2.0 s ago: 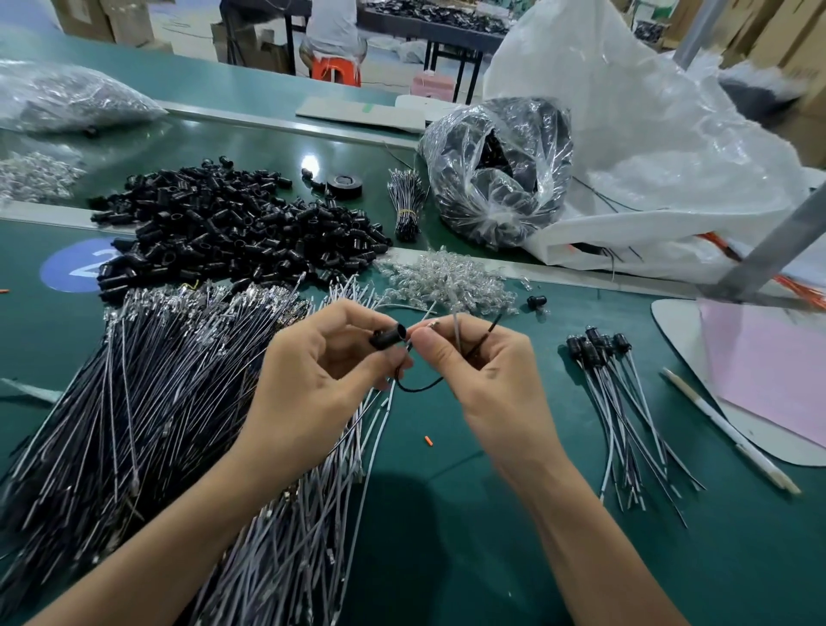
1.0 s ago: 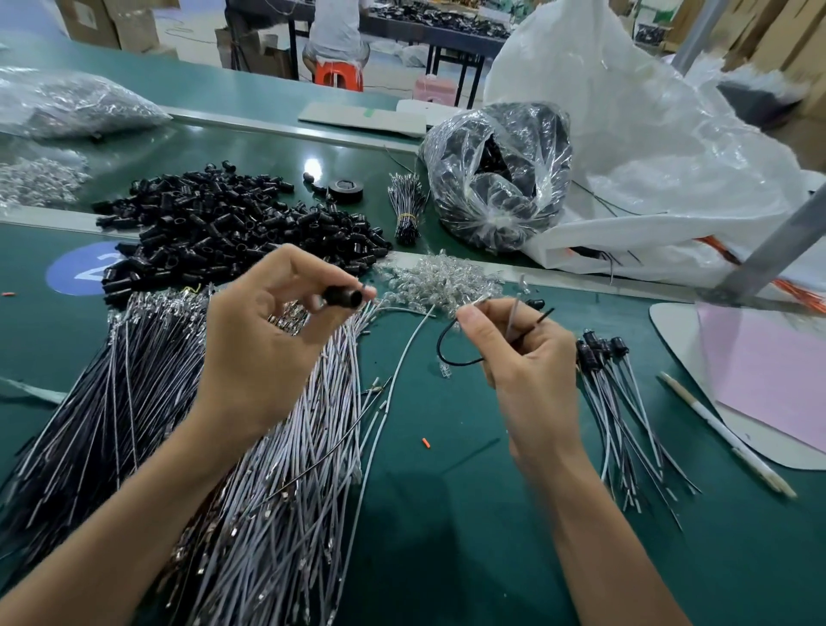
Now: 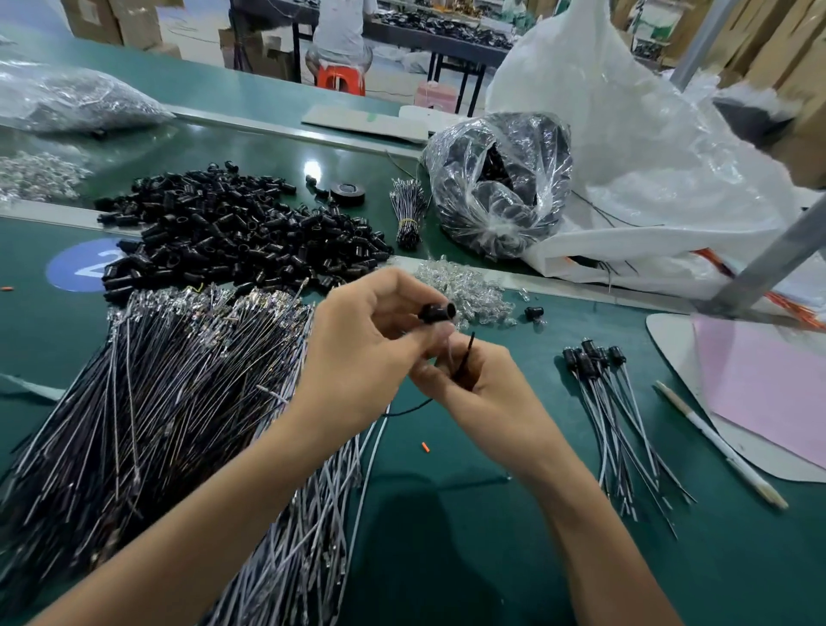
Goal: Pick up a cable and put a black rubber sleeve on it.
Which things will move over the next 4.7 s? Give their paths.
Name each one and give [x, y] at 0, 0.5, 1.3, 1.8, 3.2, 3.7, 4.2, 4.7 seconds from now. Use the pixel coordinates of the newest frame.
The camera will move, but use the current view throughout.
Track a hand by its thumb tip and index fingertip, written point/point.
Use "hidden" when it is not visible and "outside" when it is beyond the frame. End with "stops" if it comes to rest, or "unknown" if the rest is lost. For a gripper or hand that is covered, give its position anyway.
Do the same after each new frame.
black rubber sleeve: [438, 312] [424, 235] [397, 303] [405, 330] [428, 331] stops
black and grey cable pair: [429, 401] [481, 318] [443, 328] [446, 331] stops
left hand: [450, 330]/[445, 307] [458, 258]/[432, 228] [431, 322]/[407, 308] [411, 343]/[420, 316] [430, 344]/[423, 321] [429, 341]/[419, 318] stops
right hand: [403, 360]/[416, 382] [532, 288]/[506, 283] [449, 321]/[449, 335] [459, 324]/[458, 335] [454, 323]/[453, 335] [450, 327]/[451, 341] [455, 323]/[458, 338] [457, 320]/[456, 332]

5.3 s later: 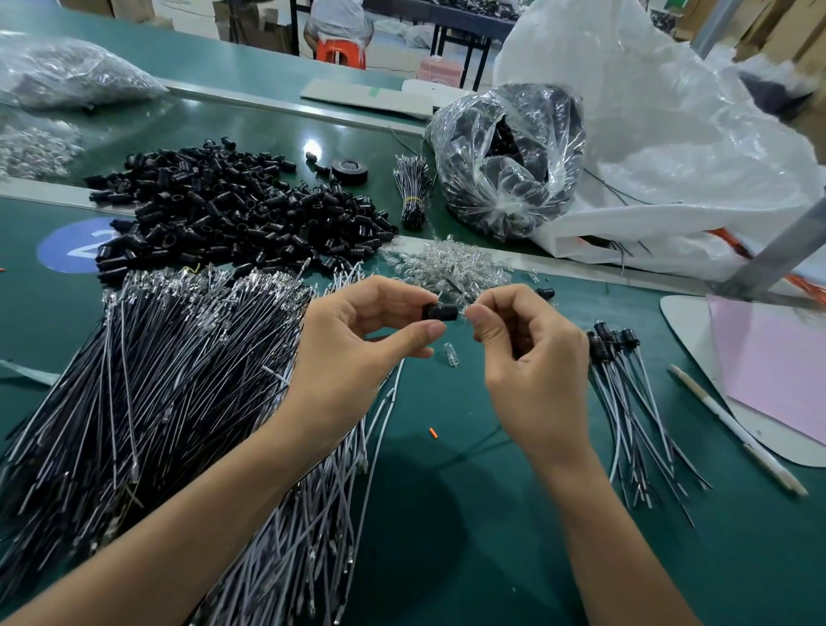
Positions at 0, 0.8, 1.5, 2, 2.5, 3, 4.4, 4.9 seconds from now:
black rubber sleeve: [440, 311] [442, 325] [417, 302] [414, 299] [417, 307] [413, 304] [404, 301] [405, 301]
black and grey cable pair: [463, 314] [463, 306] [463, 300] [450, 316] [444, 320] [483, 412] [472, 387] [462, 385]
left hand: [446, 333]/[437, 303] [446, 339]/[442, 316] [419, 313]/[413, 286] [416, 310]/[411, 287] [419, 316]/[416, 294] [427, 316]/[421, 293] [430, 317]/[413, 287] [426, 310]/[412, 289]
right hand: [468, 304]/[470, 319] [462, 312]/[462, 329] [469, 307]/[463, 303] [454, 321]/[452, 320] [447, 325]/[444, 320] [431, 333]/[439, 319] [427, 338]/[432, 342] [425, 334]/[429, 346]

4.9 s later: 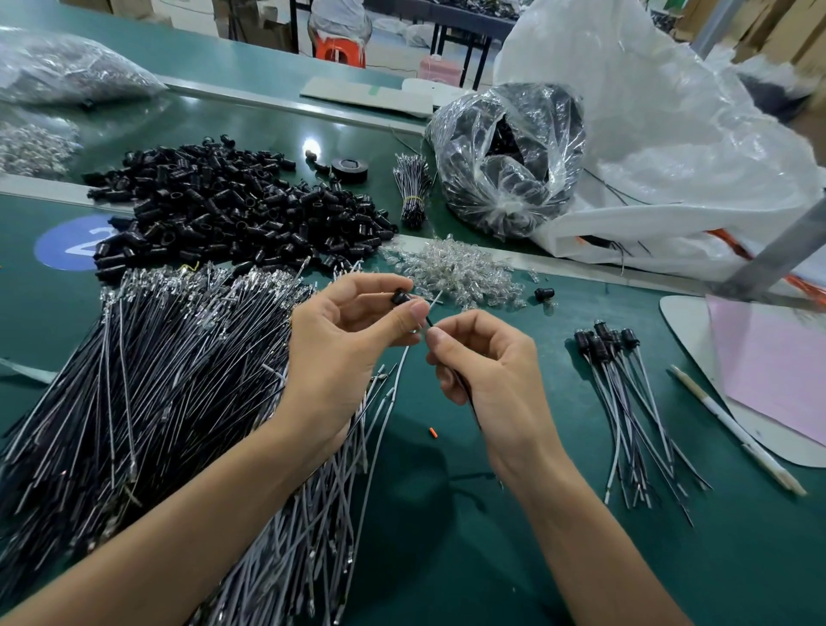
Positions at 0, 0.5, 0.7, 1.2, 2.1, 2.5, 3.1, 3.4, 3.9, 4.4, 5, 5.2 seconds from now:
black rubber sleeve: [405, 299] [413, 301] [414, 301] [413, 303] hidden hidden hidden hidden hidden hidden [421, 320] [419, 326]
black and grey cable pair: [462, 385] [433, 323] [436, 323] [432, 324] [449, 345] [447, 344] [465, 378] [469, 377] [441, 336] [437, 338] [470, 375] [450, 368]
left hand: [426, 309]/[413, 287] [429, 311]/[417, 296] [430, 308]/[415, 294] [428, 313]/[415, 295] [436, 321]/[420, 310] [444, 328]/[428, 317] [437, 323]/[418, 310] [439, 321]/[418, 308] [444, 325]/[425, 311] [442, 329]/[423, 312] [426, 315]/[410, 310] [424, 319]/[406, 316]
right hand: [426, 333]/[430, 345] [428, 326]/[431, 338] [439, 322]/[430, 339] [428, 325]/[421, 337] [422, 338]/[451, 298] [421, 344]/[456, 293] [421, 350]/[460, 270] [429, 340]/[462, 269] [434, 337]/[457, 284] [424, 339]/[462, 285] [434, 332]/[440, 310] [445, 331]/[447, 327]

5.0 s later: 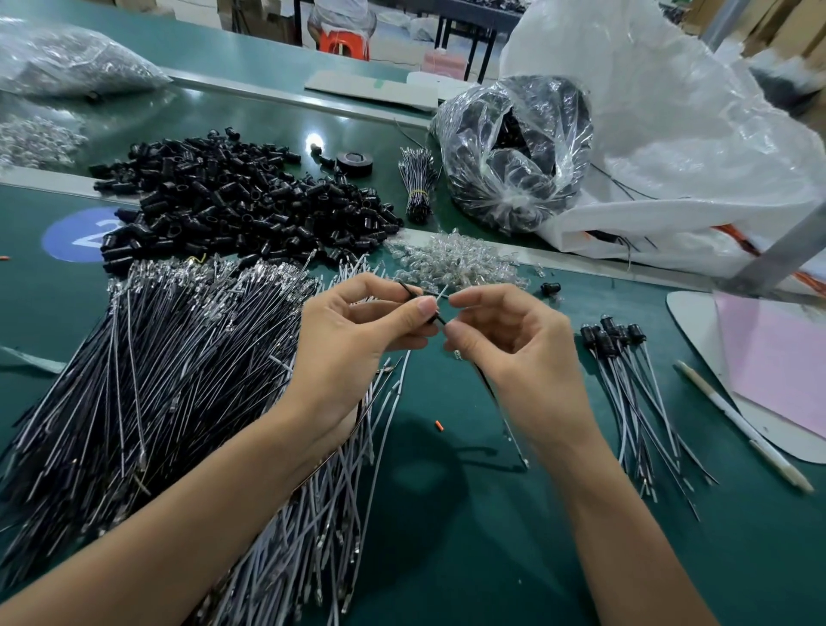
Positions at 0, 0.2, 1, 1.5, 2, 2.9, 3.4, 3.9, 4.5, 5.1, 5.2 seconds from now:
black rubber sleeve: [430, 314] [427, 319] [418, 313] [425, 313] [442, 316] [470, 321] [499, 298] [579, 268] [443, 302] [424, 293] [425, 293]
black and grey cable pair: [478, 369] [458, 362] [459, 352] [450, 329] [447, 324] [401, 282] [418, 273] [479, 265] [467, 397] [456, 377] [455, 375]
left hand: [435, 309]/[418, 304] [432, 312]/[414, 309] [419, 302]/[406, 301] [428, 307]/[414, 306] [446, 318]/[420, 315] [324, 234]/[334, 238] [340, 242]/[349, 248] [388, 273]/[401, 283] [465, 317]/[467, 304] [442, 306]/[447, 287] [437, 302]/[447, 280]
right hand: [442, 325]/[448, 304] [452, 325]/[455, 321] [438, 331]/[444, 336] [441, 323]/[440, 320] [441, 326]/[470, 311] [454, 332]/[476, 330] [486, 310]/[498, 294] [549, 267]/[556, 256] [438, 335]/[441, 288] [429, 324]/[420, 342] [435, 323]/[417, 334]

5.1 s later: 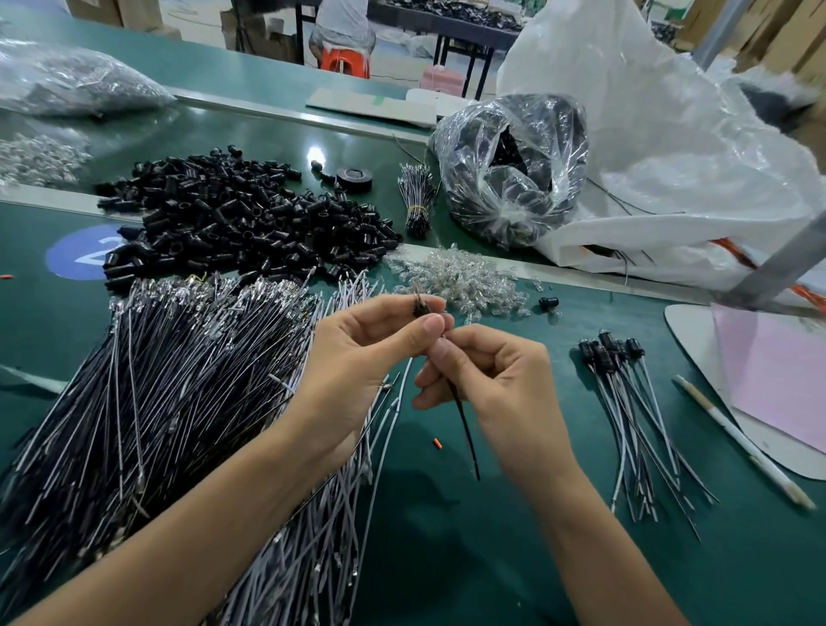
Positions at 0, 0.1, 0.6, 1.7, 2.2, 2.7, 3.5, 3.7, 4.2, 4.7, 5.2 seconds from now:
black rubber sleeve: [423, 312] [425, 312] [427, 323] [425, 328] [431, 331] [433, 328] [434, 323] [434, 325] [436, 328] [440, 317] [432, 307]
black and grey cable pair: [456, 395] [455, 393] [455, 391] [458, 394] [450, 370] [448, 363] [449, 359] [449, 359] [451, 359] [456, 350] [444, 340]
left hand: [442, 326]/[446, 306] [437, 322]/[446, 299] [414, 299]/[427, 296] [427, 302]/[422, 298] [440, 313]/[431, 299] [436, 312]/[437, 298] [429, 312]/[427, 295] [428, 307]/[432, 296] [433, 315]/[436, 306] [450, 340]/[448, 298] [444, 323]/[434, 275]
right hand: [429, 342]/[420, 360] [435, 341]/[417, 352] [433, 349]/[417, 358] [429, 344]/[413, 353] [437, 342]/[417, 348] [429, 346]/[424, 361] [434, 344]/[419, 345] [432, 344]/[415, 345] [429, 342]/[420, 340] [438, 333]/[431, 361] [431, 342]/[423, 361]

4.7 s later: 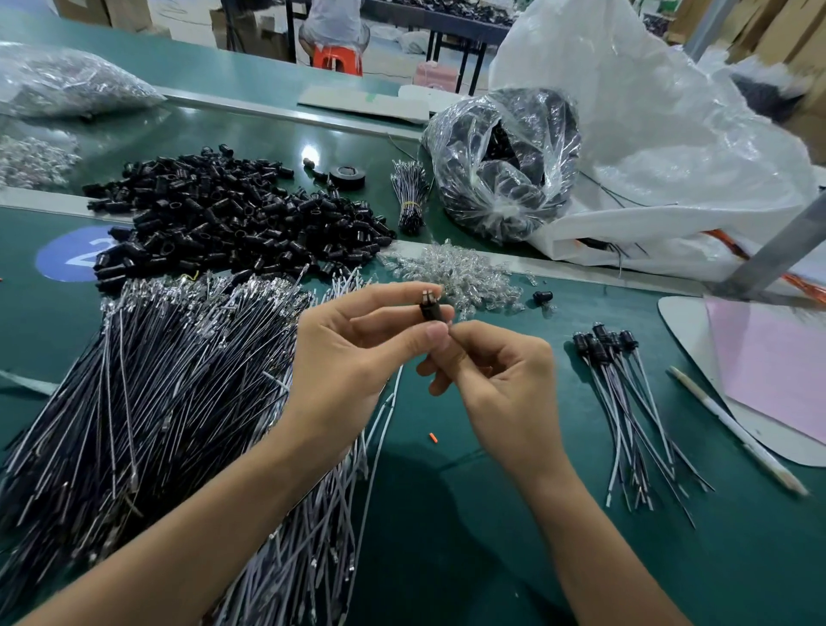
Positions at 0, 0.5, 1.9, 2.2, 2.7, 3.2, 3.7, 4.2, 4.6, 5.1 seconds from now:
black rubber sleeve: [431, 312] [422, 302] [414, 318] [425, 321] [439, 332] [442, 341] [442, 350] stops
black and grey cable pair: [448, 345] [436, 335] [388, 374] [378, 374] [394, 374] [391, 385] hidden hidden hidden hidden
small clear bulb: hidden hidden [462, 319] [460, 320] [459, 321] [459, 335] [455, 344] stops
left hand: [441, 335]/[438, 293] [434, 317]/[424, 271] [421, 341]/[407, 319] [425, 338]/[420, 325] [436, 352]/[439, 333] [434, 357]/[444, 335] [431, 366]/[447, 340] [447, 365]/[453, 346] [439, 360]/[449, 347] [440, 360]/[449, 349]
right hand: [430, 328]/[423, 356] [423, 337]/[415, 357] [461, 318]/[463, 315] [465, 324]/[461, 317] [463, 322]/[449, 317] [456, 337]/[457, 337] [452, 343]/[453, 344] [452, 339]/[454, 338] [454, 335]/[452, 336] [453, 342]/[455, 345]

